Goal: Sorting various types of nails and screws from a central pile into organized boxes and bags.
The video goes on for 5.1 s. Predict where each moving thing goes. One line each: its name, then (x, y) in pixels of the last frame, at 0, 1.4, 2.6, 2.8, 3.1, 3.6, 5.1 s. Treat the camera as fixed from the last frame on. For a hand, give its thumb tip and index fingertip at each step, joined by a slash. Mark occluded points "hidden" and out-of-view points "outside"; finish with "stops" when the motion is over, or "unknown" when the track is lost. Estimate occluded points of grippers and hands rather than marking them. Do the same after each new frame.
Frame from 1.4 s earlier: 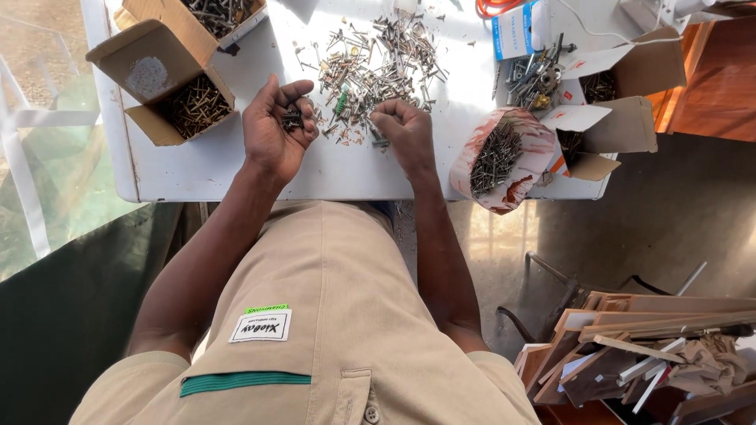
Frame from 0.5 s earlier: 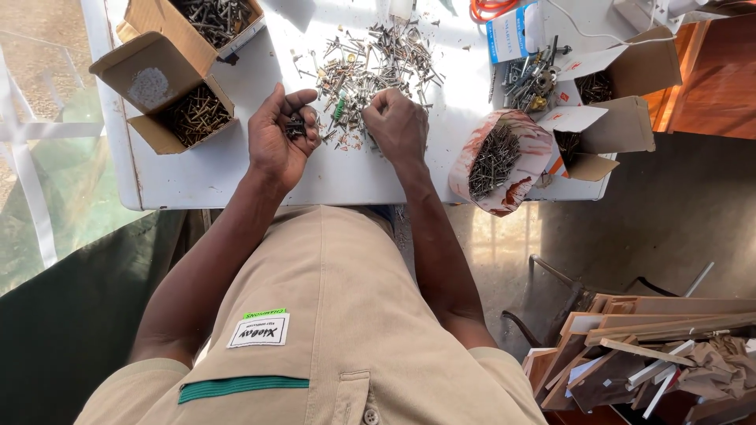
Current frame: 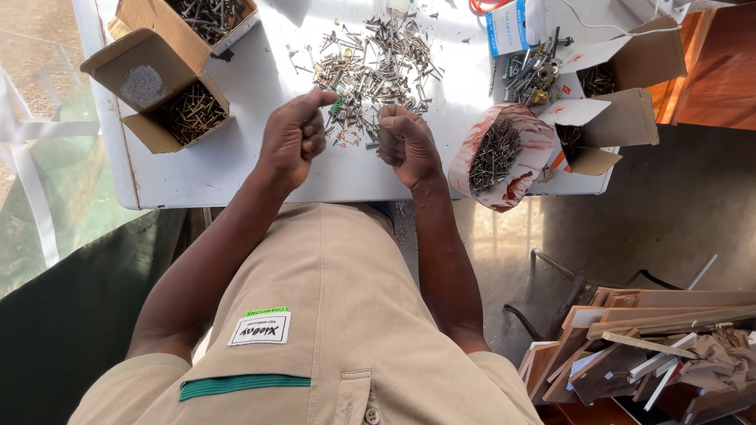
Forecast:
handful of dark screws: (300, 132) (278, 120) (285, 120) (289, 119) (291, 120) (294, 120) (309, 121)
small bunch of thin nails: hidden hidden (389, 104) (391, 116) (402, 116) (399, 115) hidden
left hand: (312, 89)/(332, 96) (281, 88)/(301, 104) (287, 92)/(308, 103) (293, 91)/(313, 103) (294, 92)/(314, 104) (299, 94)/(319, 105) (316, 93)/(332, 107)
right hand: (382, 123)/(382, 121) (360, 84)/(376, 91) (383, 106)/(386, 102) (393, 106)/(390, 102) (410, 106)/(403, 107) (415, 90)/(386, 97) (474, 122)/(475, 122)

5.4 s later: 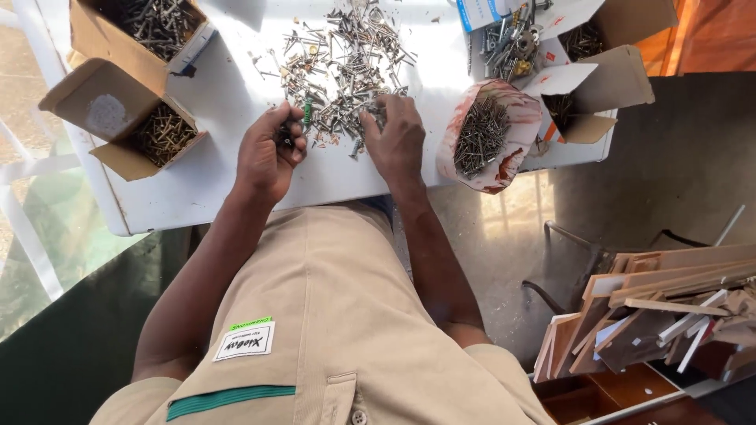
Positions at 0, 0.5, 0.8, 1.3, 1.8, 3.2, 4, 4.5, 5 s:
handful of dark screws: (283, 135) (278, 136) (276, 138) (278, 140) (277, 141) (280, 145) stops
left hand: (285, 105)/(302, 113) (278, 109)/(291, 117) (277, 109)/(289, 119) (279, 108)/(290, 119) (277, 112)/(290, 122) (280, 112)/(294, 121) (283, 114)/(292, 125) stops
right hand: (366, 115)/(378, 104) (363, 54)/(377, 56) (364, 83)/(364, 88) (378, 90)/(381, 88) (387, 49)/(382, 73) (368, 97)/(367, 91) (360, 83)/(370, 88) (358, 77)/(362, 77) (339, 82)/(347, 75)

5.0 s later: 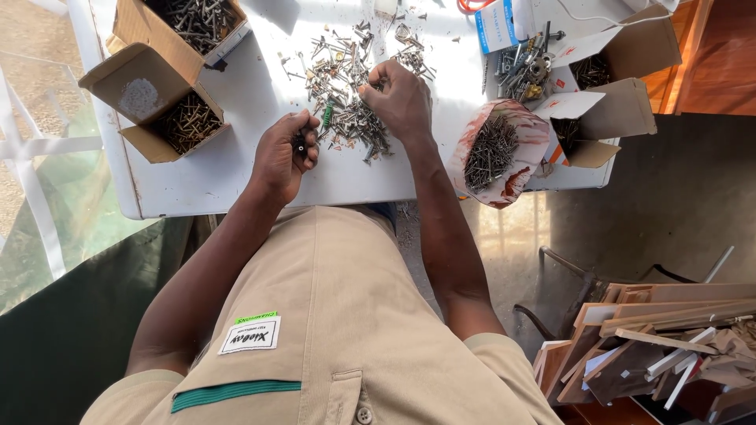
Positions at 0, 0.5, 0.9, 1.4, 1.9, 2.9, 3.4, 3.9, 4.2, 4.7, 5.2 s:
handful of dark screws: (299, 144) (296, 145) (295, 146) (282, 144) (277, 143) stops
small bunch of thin nails: hidden hidden (393, 104) hidden hidden hidden hidden (375, 90) hidden hidden hidden
left hand: (306, 113)/(315, 126) (301, 113)/(310, 126) (301, 114)/(310, 127) (286, 111)/(296, 123) (279, 107)/(289, 120) stops
right hand: (363, 90)/(372, 84) (363, 97)/(371, 99) (392, 91)/(389, 96) (328, 55)/(336, 58) (351, 77)/(359, 79) (337, 68)/(330, 72) (346, 88)/(351, 90) (371, 62)/(368, 84) (342, 50)/(344, 39) (360, 65)/(355, 67) (355, 77)/(364, 81)

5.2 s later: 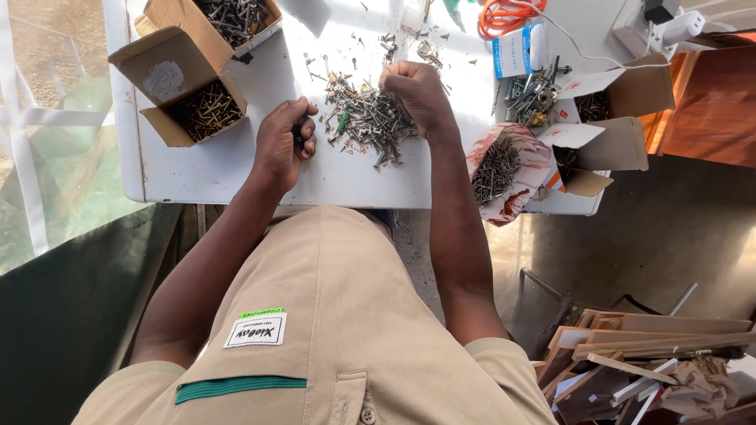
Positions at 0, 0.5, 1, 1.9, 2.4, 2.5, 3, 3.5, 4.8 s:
right hand: (380, 84)/(388, 89) (374, 86)/(376, 87) (365, 94)/(367, 94) (370, 104)/(367, 96) (361, 116)/(365, 116) (378, 110)/(384, 108) (384, 118)/(388, 117) (376, 121)/(376, 118) (372, 113)/(379, 116)

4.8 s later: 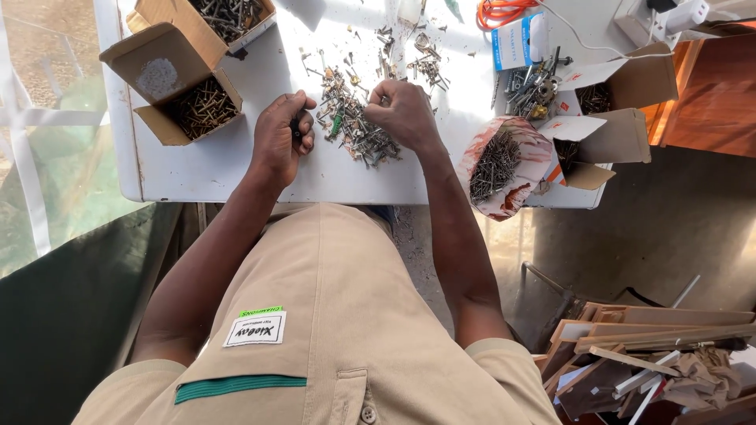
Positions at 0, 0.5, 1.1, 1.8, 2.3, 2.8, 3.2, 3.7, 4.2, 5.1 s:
left hand: (301, 92)/(311, 107) (303, 96)/(315, 107) (303, 95)/(311, 109) (305, 95)/(312, 110) (300, 94)/(310, 109) (304, 95)/(312, 109) (301, 95)/(308, 109) (304, 95)/(311, 109) (303, 95)/(311, 110) (276, 87)/(315, 105)
right hand: (369, 108)/(377, 112) (416, 116)/(410, 111) (375, 106)/(378, 104) (398, 88)/(397, 96) (358, 97)/(366, 99) (348, 91)/(363, 103) (358, 89)/(356, 95) (350, 97)/(352, 91) (346, 99)/(348, 95) (426, 98)/(414, 82)

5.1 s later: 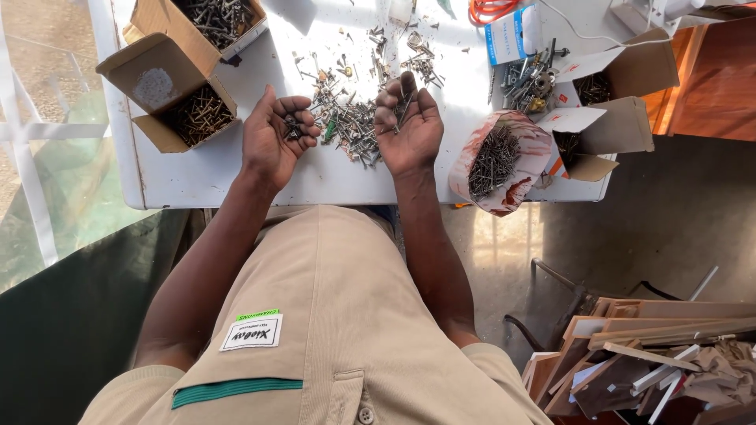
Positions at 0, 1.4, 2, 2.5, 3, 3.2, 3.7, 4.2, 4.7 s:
handful of dark screws: (292, 126) (296, 122) (285, 131) (287, 126) (273, 121) stops
pile of mixed nails and screws: (356, 119) (356, 119) (368, 99) (369, 99) (371, 92) stops
left hand: (268, 88)/(308, 103) (280, 84)/(310, 101) (271, 91)/(303, 107) (246, 91)/(297, 97) (252, 91)/(282, 114) (254, 90)/(284, 114) (248, 90)/(285, 110) (253, 90)/(285, 115) (255, 90)/(287, 115)
right hand: (420, 92)/(407, 76) (395, 139)/(415, 115) (349, 114)/(360, 100) (382, 95)/(381, 91) (336, 140)/(335, 136) (333, 141)/(338, 138) (364, 135)/(364, 132) (311, 76)/(316, 74) (340, 54)/(341, 68)

